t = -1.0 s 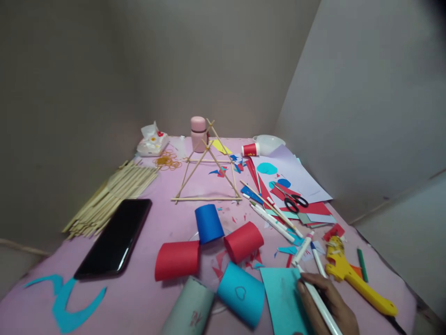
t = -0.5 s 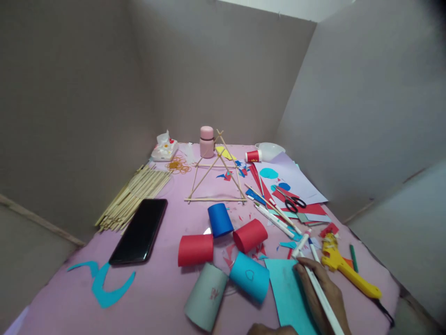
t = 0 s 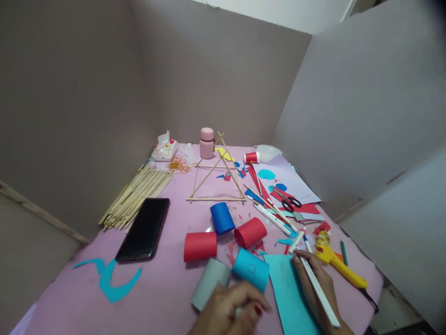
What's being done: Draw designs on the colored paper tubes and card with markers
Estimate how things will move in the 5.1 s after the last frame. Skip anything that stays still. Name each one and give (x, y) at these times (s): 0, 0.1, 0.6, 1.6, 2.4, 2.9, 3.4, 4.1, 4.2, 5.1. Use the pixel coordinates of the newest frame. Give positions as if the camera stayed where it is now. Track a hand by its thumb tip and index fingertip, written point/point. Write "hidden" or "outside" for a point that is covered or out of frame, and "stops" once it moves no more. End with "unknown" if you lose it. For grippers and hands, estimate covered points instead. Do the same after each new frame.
white marker: (319, 290) (320, 289) (324, 245) (279, 210) (298, 216) (320, 251) (269, 232) (268, 231) (269, 231) (260, 216)
left hand: (261, 309)/(268, 320) (221, 252)/(228, 256) (198, 196)/(201, 197) (205, 195)/(208, 198) (210, 199)/(213, 202) (216, 200)/(218, 203) (216, 205)/(220, 208) (216, 206)/(220, 209) (216, 205)/(220, 208) (217, 207)/(217, 215)
right hand: (294, 258)/(293, 255) (295, 255)/(294, 252) (287, 219)/(278, 226) (249, 201)/(251, 209) (267, 211)/(269, 214) (281, 239)/(284, 246) (242, 224)/(242, 228) (243, 224)/(243, 226) (244, 224)/(244, 226) (232, 212)/(232, 217)

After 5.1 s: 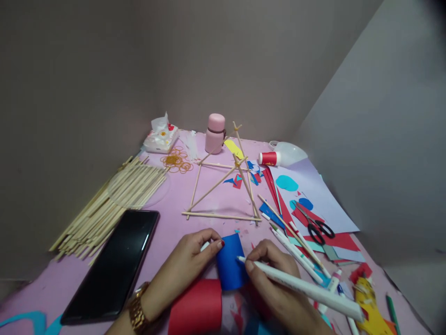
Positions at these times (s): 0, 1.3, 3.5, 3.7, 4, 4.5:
white marker: (301, 285) (295, 166) (324, 191) (304, 183) (286, 184) (271, 188)
red and white paper cup: (269, 159) (269, 159) (293, 183) (275, 171) (276, 183) (268, 184)
left hand: (225, 242)/(225, 251) (212, 222)/(211, 229) (212, 224)/(212, 231) (213, 223)/(213, 229) (215, 226)/(215, 231) (218, 230)/(219, 234)
right hand: (251, 260)/(251, 269) (291, 157)/(292, 155) (294, 170)/(289, 168) (289, 170)/(286, 167) (284, 180)/(284, 174) (273, 180)/(272, 176)

